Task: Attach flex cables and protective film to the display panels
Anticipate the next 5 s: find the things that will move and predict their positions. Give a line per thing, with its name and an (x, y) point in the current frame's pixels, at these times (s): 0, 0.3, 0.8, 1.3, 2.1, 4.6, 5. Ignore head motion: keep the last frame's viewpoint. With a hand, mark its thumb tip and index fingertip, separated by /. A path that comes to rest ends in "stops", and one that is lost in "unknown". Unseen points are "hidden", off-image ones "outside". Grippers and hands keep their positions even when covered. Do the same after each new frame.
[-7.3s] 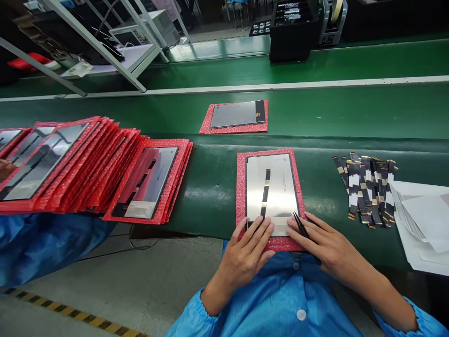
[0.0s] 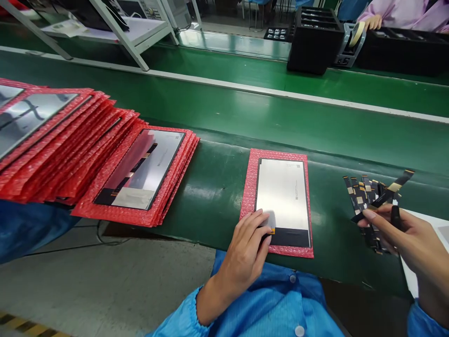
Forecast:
black tweezers: (396, 213) (360, 212) (294, 207) (289, 211) (288, 211) outside outside
black flex cable: (385, 196) (345, 202) (285, 195) (279, 197) (279, 195) (297, 196) (297, 196)
left hand: (269, 239)/(274, 232) (269, 239)/(273, 233) (263, 240)/(268, 227) (263, 239)/(268, 227) (265, 242)/(274, 227) (320, 251)/(365, 275) outside
right hand: (367, 216)/(360, 220) (337, 217)/(336, 220) (279, 215)/(282, 221) (273, 217)/(278, 226) (274, 219)/(278, 227) (447, 293)/(437, 272) outside

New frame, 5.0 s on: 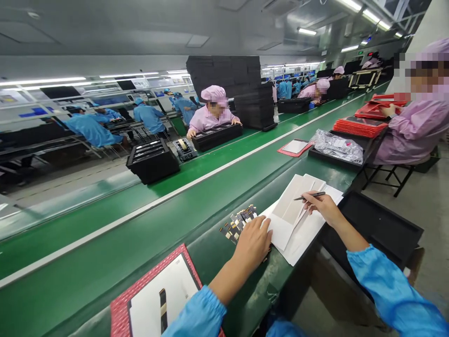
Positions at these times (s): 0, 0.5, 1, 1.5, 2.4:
black tweezers: (310, 196) (306, 197) (301, 199) (303, 201) (307, 232)
left hand: (275, 229)/(273, 221) (276, 213)/(278, 206) (279, 213)/(286, 207) (280, 215)/(287, 207) unknown
right hand: (306, 196)/(302, 197) (301, 200)/(299, 202) (296, 201)/(296, 203) (298, 202)/(297, 207) (295, 236)/(289, 235)

